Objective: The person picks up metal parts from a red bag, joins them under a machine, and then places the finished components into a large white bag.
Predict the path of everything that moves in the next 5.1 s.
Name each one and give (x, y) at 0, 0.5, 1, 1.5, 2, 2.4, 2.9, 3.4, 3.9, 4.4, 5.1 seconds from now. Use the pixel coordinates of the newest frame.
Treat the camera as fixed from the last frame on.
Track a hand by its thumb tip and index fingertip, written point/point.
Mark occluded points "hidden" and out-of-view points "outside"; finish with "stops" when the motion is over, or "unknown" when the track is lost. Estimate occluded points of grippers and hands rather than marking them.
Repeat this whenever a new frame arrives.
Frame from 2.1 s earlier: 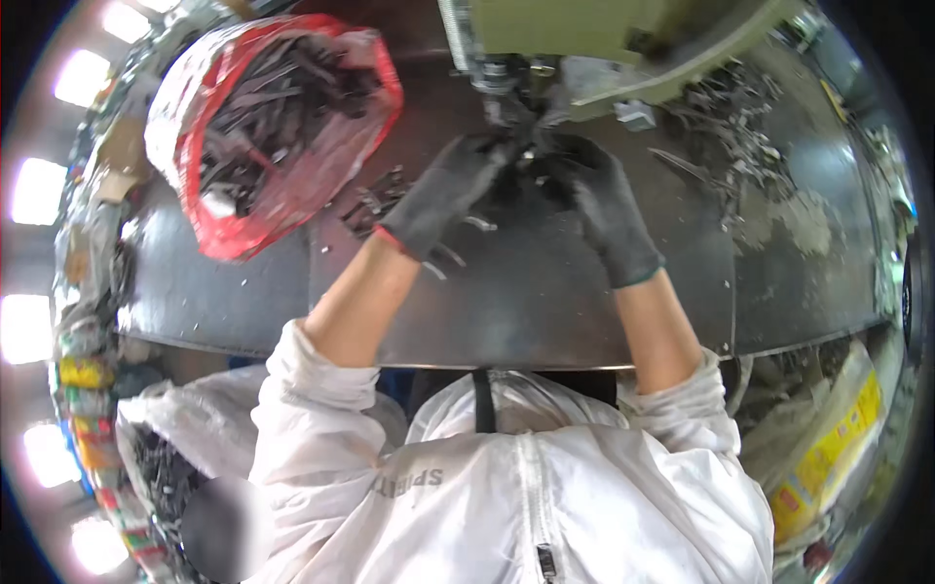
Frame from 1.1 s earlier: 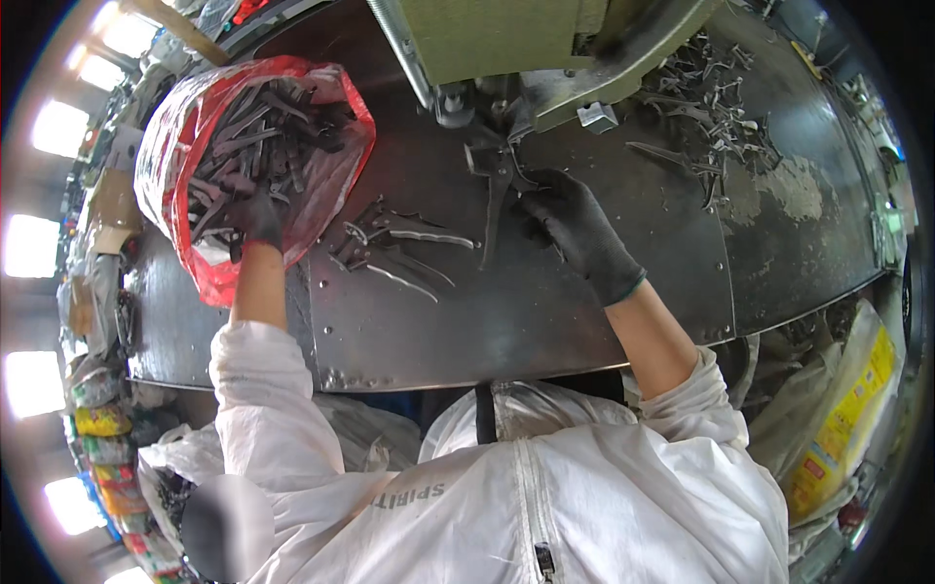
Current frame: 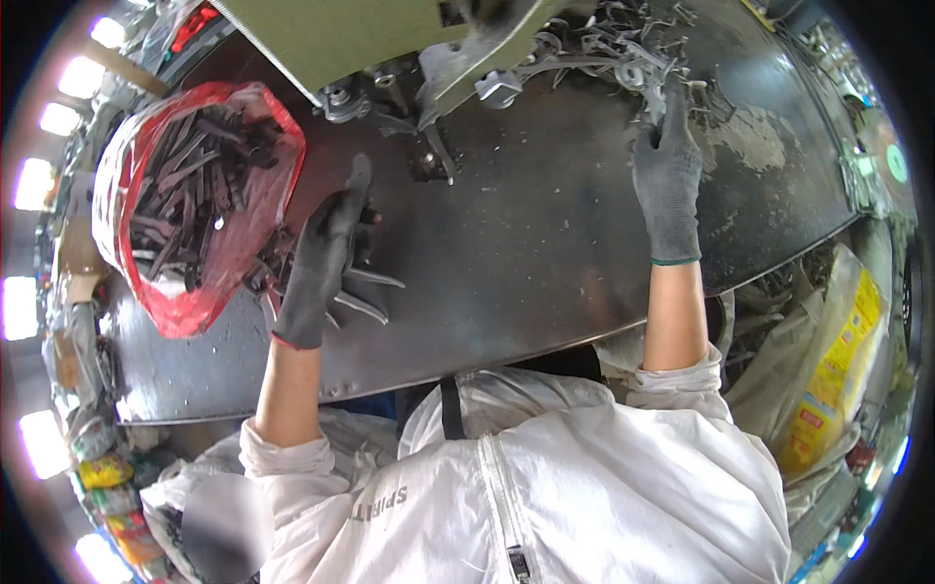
flat metal lever handle: (352, 201) (387, 182) (390, 175) (400, 191) (425, 203) (375, 214) hidden hidden hidden hidden hidden
metal plier body with jaw: (653, 99) (496, 129) (426, 156) (433, 161) (445, 170) (408, 186) hidden hidden hidden hidden hidden
flat metal lever handle: hidden hidden hidden hidden hidden (201, 223) (369, 223) (401, 188) (400, 177) (403, 191) (399, 200)
metal plier body with jaw: hidden hidden hidden hidden hidden hidden (516, 101) (430, 144) (429, 148) (434, 159) (432, 161)
left hand: (355, 191)/(366, 204) (383, 183)/(395, 192) (400, 174)/(408, 171) (200, 231)/(174, 216) (208, 240)/(197, 230) (206, 207)/(200, 197) (390, 216)/(386, 211) (400, 160)/(417, 164) (405, 150)/(423, 170) (382, 178)/(384, 170) (212, 209)/(207, 197)
right hand: (636, 124)/(650, 96) (541, 141)/(527, 130) (433, 174)/(428, 151) (449, 175)/(443, 154) (457, 190)/(454, 162) (450, 175)/(437, 138) (529, 102)/(530, 88) (433, 163)/(423, 154) (434, 162)/(429, 152) (442, 169)/(434, 164) (436, 170)/(429, 162)

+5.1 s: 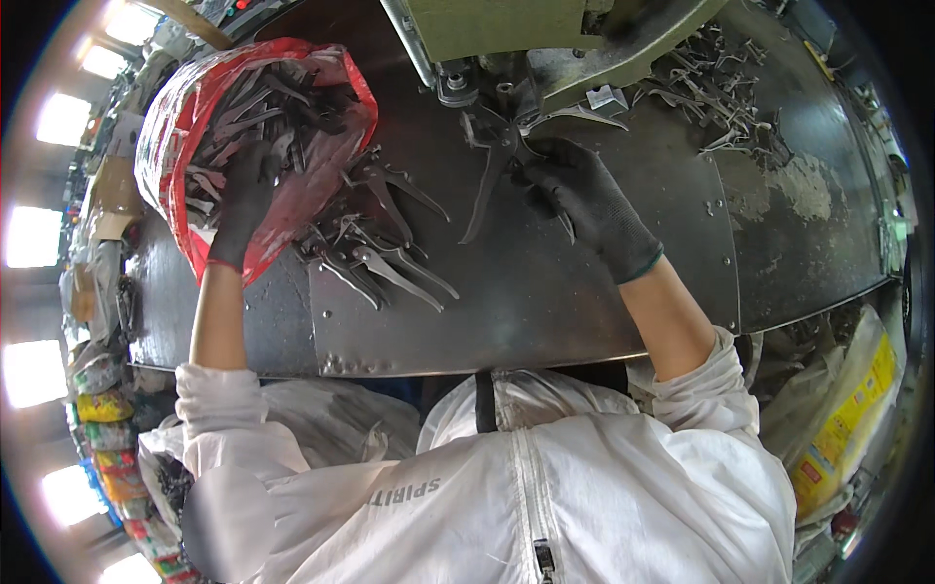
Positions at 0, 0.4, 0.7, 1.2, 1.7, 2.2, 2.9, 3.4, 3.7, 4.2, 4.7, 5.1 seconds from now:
flat metal lever handle: (486, 187) (508, 198) (502, 204) hidden hidden hidden hidden hidden hidden hidden hidden hidden
metal plier body with jaw: (526, 156) (531, 163) (526, 186) hidden hidden hidden hidden hidden hidden hidden hidden hidden
flat metal lever handle: (275, 153) (401, 199) (501, 188) (463, 179) (487, 150) (501, 179) (515, 199) (452, 228) hidden hidden hidden hidden
metal plier body with jaw: (574, 114) (574, 114) (574, 114) (582, 119) (529, 134) (540, 153) (541, 165) (486, 215) hidden hidden hidden hidden
flat metal lever handle: hidden hidden hidden hidden hidden hidden hidden (293, 137) (520, 183) (492, 170) (485, 172) (486, 179)
metal plier body with jaw: hidden hidden hidden hidden hidden hidden hidden hidden (696, 79) (543, 149) (524, 149) (528, 150)
left hand: (278, 160)/(273, 147) (410, 176)/(421, 163) (537, 214)/(526, 210) (485, 173)/(483, 193) (492, 141)/(494, 143) (383, 131)/(387, 130) (257, 181)/(246, 178) (294, 153)/(284, 132) (514, 206)/(510, 190) (495, 156)/(500, 156) (462, 156)/(466, 150) (309, 94)/(302, 83)
right hand: (531, 166)/(522, 156) (534, 181)/(526, 169) (520, 185)/(518, 166) (575, 138)/(573, 117) (535, 150)/(528, 132) (543, 169)/(537, 153) (546, 180)/(540, 165) (685, 105)/(689, 85) (706, 92)/(701, 75) (554, 145)/(543, 137) (529, 168)/(524, 154) (534, 163)/(528, 147)

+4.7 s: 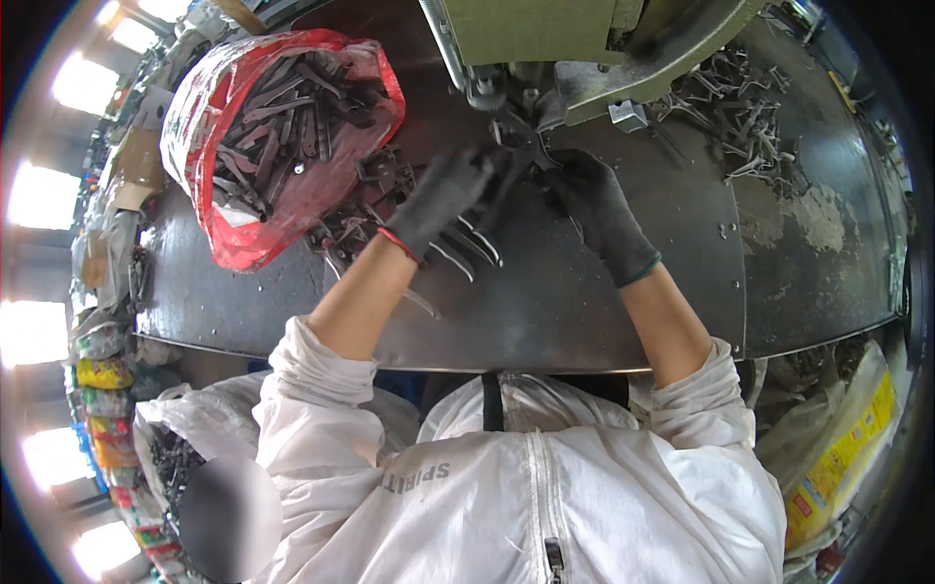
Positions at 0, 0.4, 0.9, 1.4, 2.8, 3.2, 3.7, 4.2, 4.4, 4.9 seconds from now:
flat metal lever handle: (504, 178) (505, 185) (534, 195) (531, 206) hidden hidden hidden hidden hidden hidden
flat metal lever handle: hidden hidden hidden hidden (516, 171) (510, 167) (512, 187) (533, 199) (523, 203) hidden
metal plier body with jaw: hidden hidden (667, 132) (667, 132) (584, 153) (563, 148) (557, 163) (562, 167) (554, 170) hidden
flat metal lever handle: hidden hidden hidden hidden hidden hidden hidden hidden (308, 143) (555, 193)
left hand: (483, 160)/(488, 155) (337, 88)/(331, 76) (341, 125)/(324, 105) (323, 156)/(309, 135) (515, 170)/(518, 176) (509, 162)/(511, 156) (483, 149)/(479, 150) (365, 114)/(359, 103) (334, 144)/(332, 134) (515, 241)/(515, 223)
right hand: (547, 176)/(543, 163) (552, 172)/(547, 156) (554, 181)/(547, 167) (554, 180)/(545, 176) (579, 158)/(574, 147) (562, 166)/(558, 148) (558, 182)/(557, 162) (557, 188)/(556, 170) (555, 192)/(553, 175) (635, 112)/(633, 99)

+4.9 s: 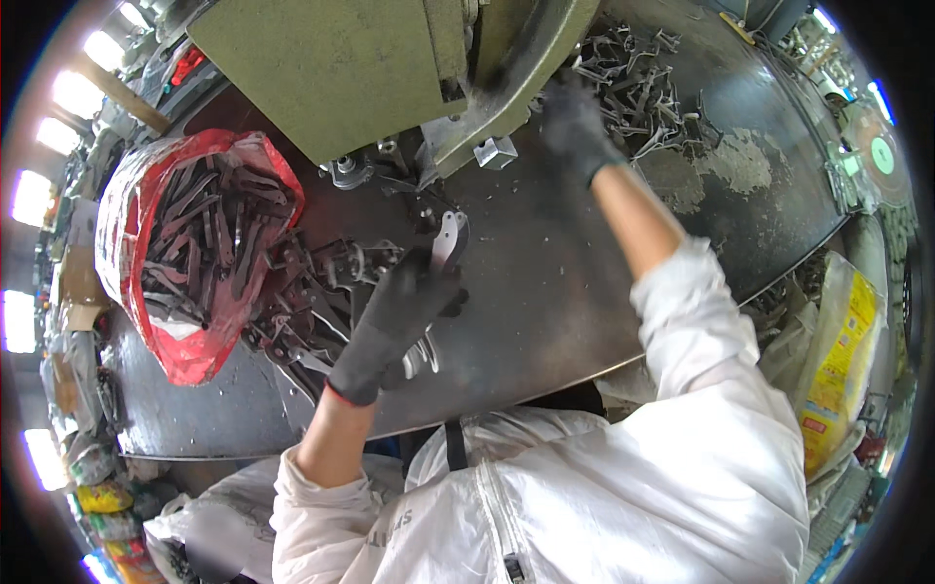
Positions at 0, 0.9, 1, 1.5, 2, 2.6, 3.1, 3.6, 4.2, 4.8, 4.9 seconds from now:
flat metal lever handle: (443, 251) (409, 239) (398, 242) (384, 265) (422, 273) (434, 321) stops
metal plier body with jaw: hidden (445, 205) (434, 207) (427, 216) (443, 221) (453, 298) stops
flat metal lever handle: hidden hidden hidden hidden (244, 249) (415, 234) (406, 226) (405, 231) (423, 242) stops
metal plier body with jaw: hidden hidden hidden hidden hidden hidden (470, 194) (441, 196) (455, 208) stops
left hand: (432, 295)/(429, 275) (409, 220)/(415, 222) (412, 220)/(420, 222) (256, 234)/(251, 226) (232, 242)/(247, 241) (421, 271)/(421, 250) (404, 222)/(410, 223) (404, 216)/(417, 216) (357, 202)/(359, 201) (276, 202)/(272, 181) (274, 194)/(262, 170)
right hand: (527, 126)/(523, 113) (445, 202)/(439, 194) (442, 210)/(438, 201) (441, 213)/(436, 209) (451, 226)/(449, 227) (580, 111)/(586, 96) (475, 193)/(464, 181) (446, 210)/(442, 193) (451, 213)/(448, 208) stops

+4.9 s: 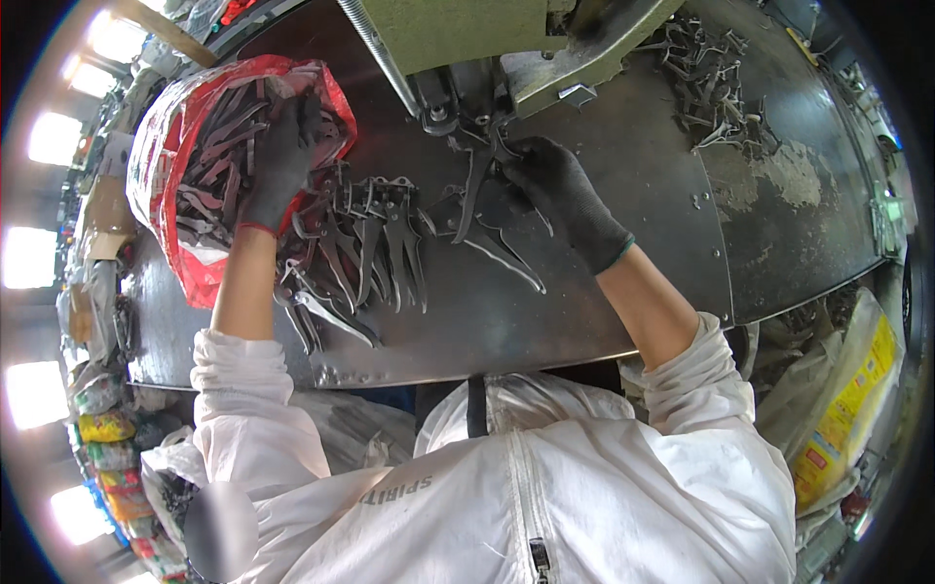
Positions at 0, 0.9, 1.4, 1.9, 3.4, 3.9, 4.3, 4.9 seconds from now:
flat metal lever handle: (302, 124) (532, 186) (410, 185) (455, 177) (485, 199) hidden hidden hidden
metal plier body with jaw: hidden hidden (693, 145) (544, 161) (510, 161) hidden hidden hidden
flat metal lever handle: hidden hidden hidden hidden (283, 126) (469, 194) (442, 181) (466, 166)
left hand: (321, 128)/(311, 104) (531, 216)/(519, 202) (425, 198)/(413, 195) (453, 165)/(461, 164) (301, 135)/(288, 125) (472, 213)/(459, 194) (445, 178)/(446, 193) (471, 156)/(475, 156)
right hand: (506, 165)/(506, 158) (601, 127)/(582, 117) (689, 133)/(691, 129) (537, 144)/(531, 135) (508, 186)/(508, 171) (508, 161)/(502, 137) (523, 139)/(528, 128) (507, 164)/(501, 147)

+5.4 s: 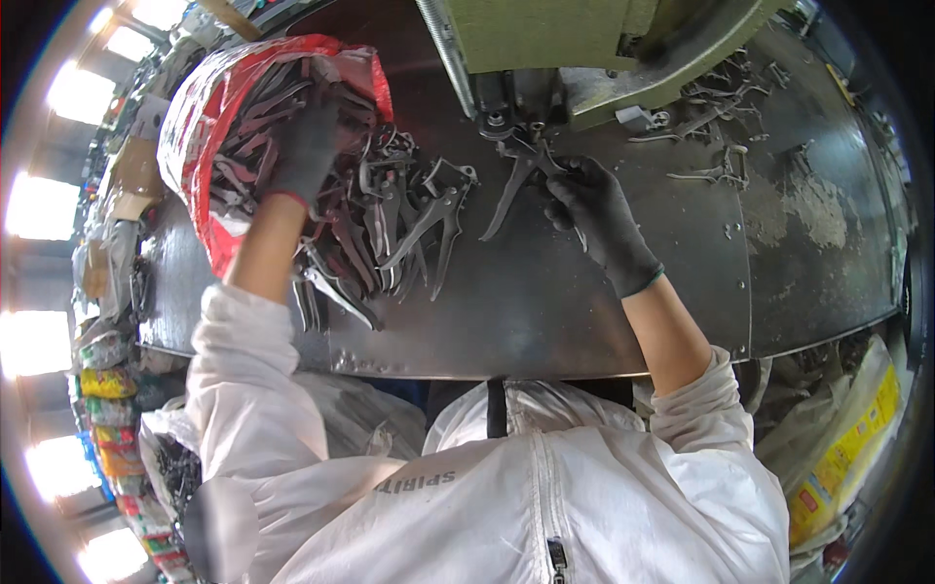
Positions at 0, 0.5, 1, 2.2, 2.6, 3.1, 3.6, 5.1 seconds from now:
flat metal lever handle: (507, 194) (514, 206) (516, 201) (523, 213) (545, 212) hidden hidden hidden
flat metal lever handle: hidden hidden (324, 115) (466, 206) (486, 204) (571, 199) (486, 207) (486, 197)
metal plier body with jaw: hidden hidden hidden hidden hidden hidden (704, 144) (531, 168)
left hand: (341, 131)/(338, 112) (303, 143)/(314, 128) (339, 117)/(332, 101) (477, 203)/(477, 205) (497, 200)/(492, 209) (575, 212)/(573, 203) (498, 186)/(498, 198) (315, 135)/(306, 133)
right hand: (551, 181)/(547, 171) (549, 186)/(548, 187) (560, 179)/(549, 170) (562, 188)/(555, 182) (564, 188)/(558, 183) (559, 189)/(551, 177) (699, 186)/(699, 167) (543, 185)/(539, 164)

